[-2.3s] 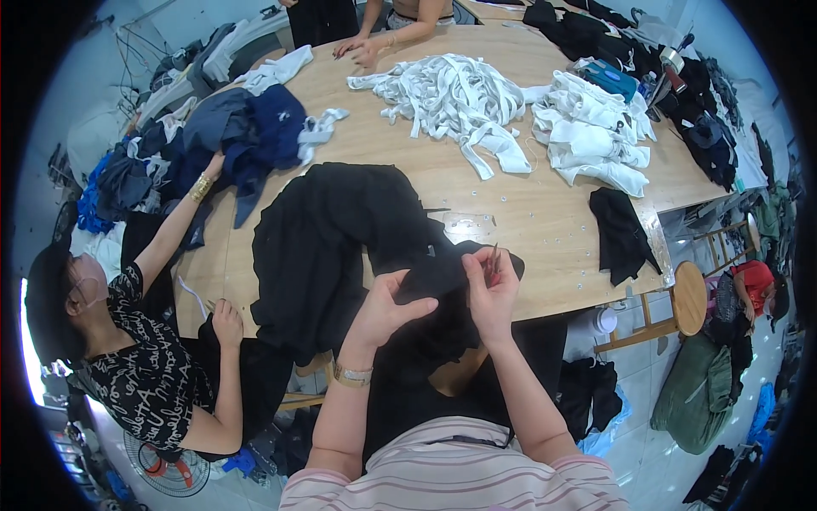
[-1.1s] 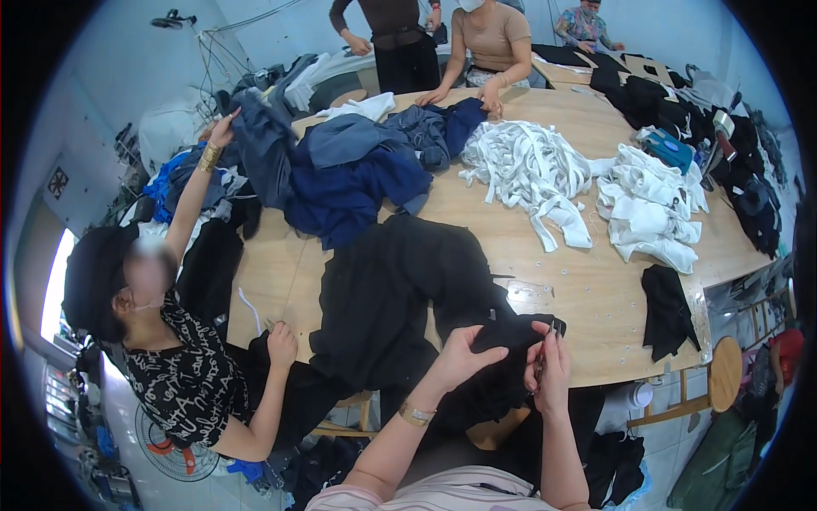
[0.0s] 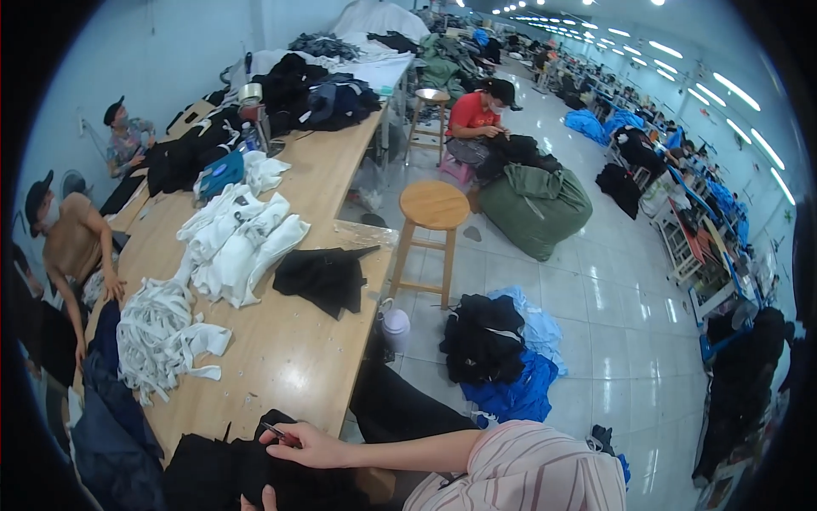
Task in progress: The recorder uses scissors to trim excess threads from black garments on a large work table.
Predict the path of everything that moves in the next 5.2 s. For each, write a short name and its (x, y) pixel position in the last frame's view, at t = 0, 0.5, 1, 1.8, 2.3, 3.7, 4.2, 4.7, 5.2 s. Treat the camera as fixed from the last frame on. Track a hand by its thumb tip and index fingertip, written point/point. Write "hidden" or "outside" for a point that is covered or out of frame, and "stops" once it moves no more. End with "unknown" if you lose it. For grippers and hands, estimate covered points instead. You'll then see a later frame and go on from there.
black garment: (243, 473) (240, 482) (248, 490) (248, 483) stops
small thread scissors: (281, 434) (275, 443) (283, 466) (288, 478) (288, 477) (280, 460) (271, 455) (280, 473) (278, 470)
left hand: (271, 485)/(252, 480) (266, 492)/(247, 482) (278, 487)/(268, 482) (281, 489)/(272, 481) (281, 489)/(273, 482) (271, 490)/(264, 479) (258, 486)/(257, 479) (265, 482)/(265, 478) (267, 484)/(265, 477)
right hand: (269, 451)/(265, 445) (266, 447)/(268, 461) (286, 474)/(267, 462) (292, 487)/(272, 472) (292, 487)/(272, 472) (277, 477)/(278, 475) (270, 470)/(264, 466) (282, 481)/(266, 471) (278, 475)/(267, 469)

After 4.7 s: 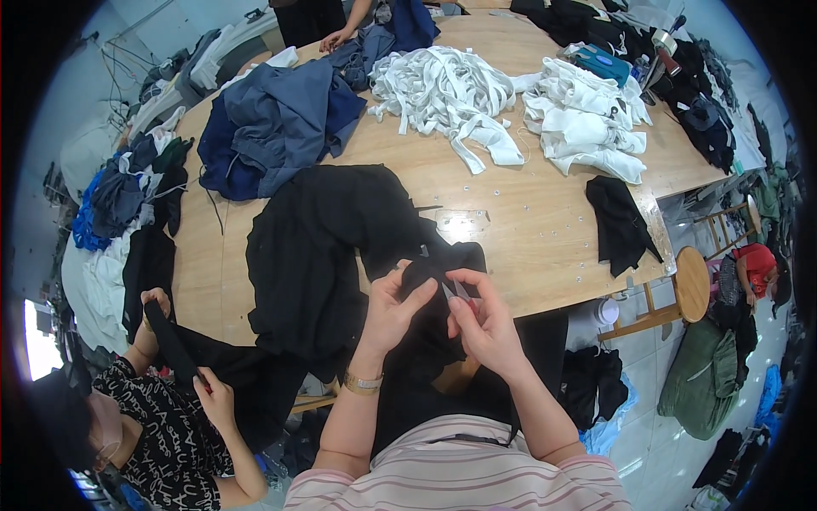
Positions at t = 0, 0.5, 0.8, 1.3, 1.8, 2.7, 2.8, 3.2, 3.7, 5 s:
right hand: (452, 305)/(449, 281) (460, 298)/(453, 282) (456, 304)/(451, 281) (455, 306)/(451, 286) (470, 292)/(449, 280) (489, 280)/(460, 269) (483, 283)/(454, 275) (469, 293)/(450, 280) (469, 291)/(450, 279) unknown

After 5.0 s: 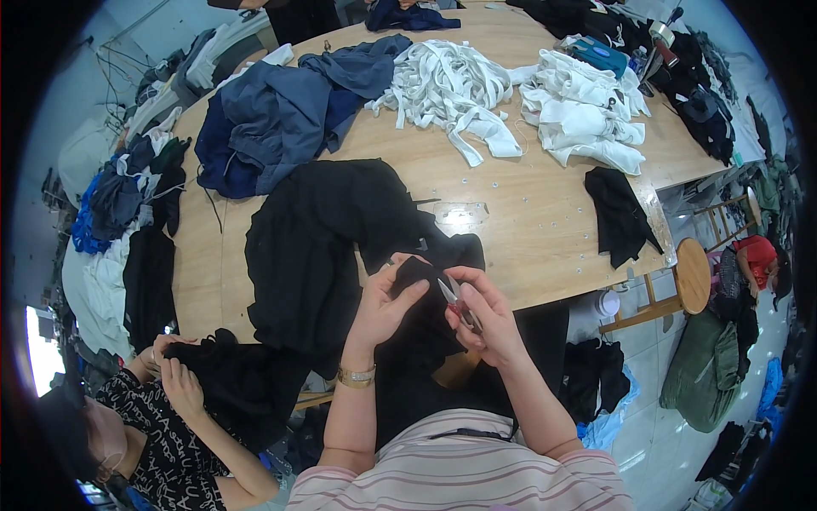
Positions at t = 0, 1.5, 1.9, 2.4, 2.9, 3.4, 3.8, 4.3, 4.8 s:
small thread scissors: hidden (454, 293) (490, 283) (457, 297) (455, 310) (483, 299) (467, 308) (466, 307) (448, 313)
left hand: (426, 283)/(429, 277) (440, 305)/(439, 287) (446, 303)/(441, 283) (445, 300)/(442, 284) (448, 300)/(446, 286) (444, 298)/(440, 283) stops

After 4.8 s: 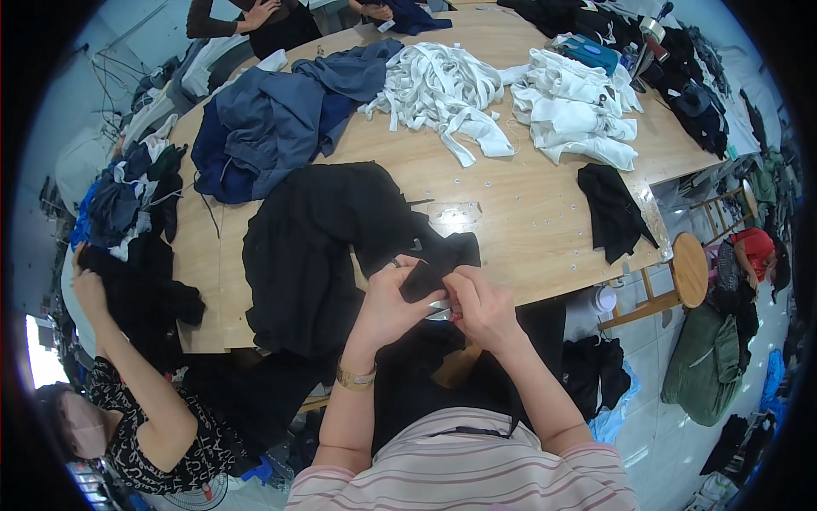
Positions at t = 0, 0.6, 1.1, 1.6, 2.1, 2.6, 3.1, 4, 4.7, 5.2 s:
small thread scissors: (443, 310) (485, 291) (461, 300) (482, 289) (475, 279) (460, 284) (454, 283) (467, 274) (455, 300) (478, 291)
right hand: (458, 293)/(452, 280) (466, 272)/(462, 265) (456, 294)/(454, 275) (460, 275)/(457, 273) (465, 283)/(455, 261) (448, 290)/(457, 271) (448, 290)/(457, 270) (458, 281)/(464, 263) (463, 297)/(458, 279) (469, 283)/(469, 273)

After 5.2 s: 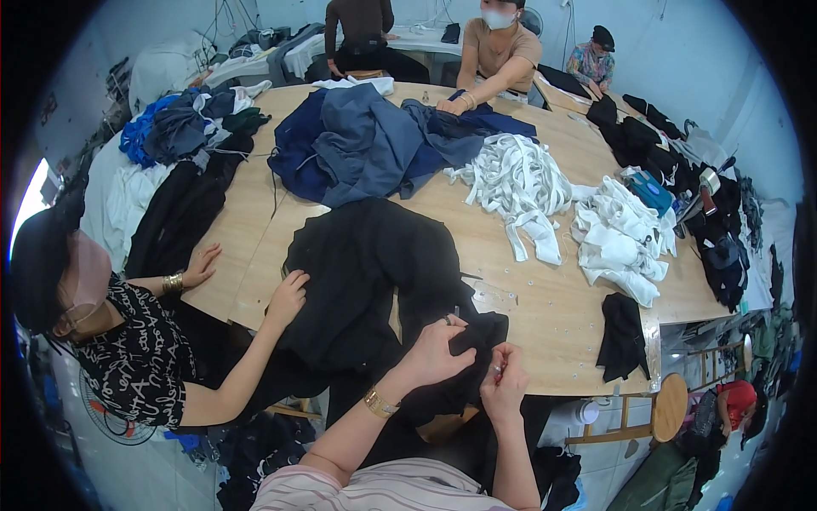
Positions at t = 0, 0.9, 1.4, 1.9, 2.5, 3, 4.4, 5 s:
small thread scissors: (498, 368) hidden hidden hidden hidden hidden (530, 347) (524, 352)
left hand: (468, 350)/(467, 339) (437, 317)/(424, 314) (438, 315)/(423, 313) (438, 313)/(423, 309) (438, 314)/(421, 307) (438, 313)/(422, 308) (436, 314)/(421, 311) (428, 317)/(414, 315)

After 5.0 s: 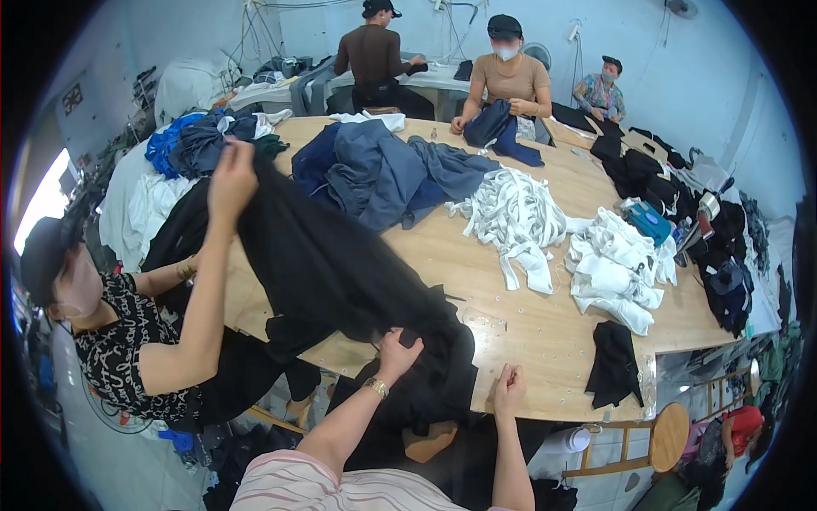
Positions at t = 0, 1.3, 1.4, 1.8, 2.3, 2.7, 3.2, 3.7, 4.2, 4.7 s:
black garment: (431, 332) (424, 320) (425, 320) (426, 320) (417, 324) (421, 336) (436, 326) (427, 329) (431, 324) (442, 325)
small thread scissors: (512, 378) (506, 377) (506, 376) (505, 376) (500, 389) (490, 398) (502, 380) (495, 394) (500, 380) (510, 380)
left hand: (420, 340)/(407, 338) (416, 342)/(404, 339) (417, 342)/(405, 340) (418, 342)/(406, 338) (411, 350)/(400, 346) (409, 358)/(401, 350) (418, 345)/(407, 339) (412, 356)/(400, 352) (418, 345)/(407, 338) (432, 349)/(419, 343)
right hand: (506, 365)/(506, 377) (500, 365)/(501, 377) (501, 365)/(502, 377) (499, 367)/(501, 377) (492, 377)/(493, 388) (485, 385)/(486, 392) (497, 369)/(498, 381) (488, 381)/(490, 391) (494, 370)/(495, 381) (502, 370)/(505, 380)

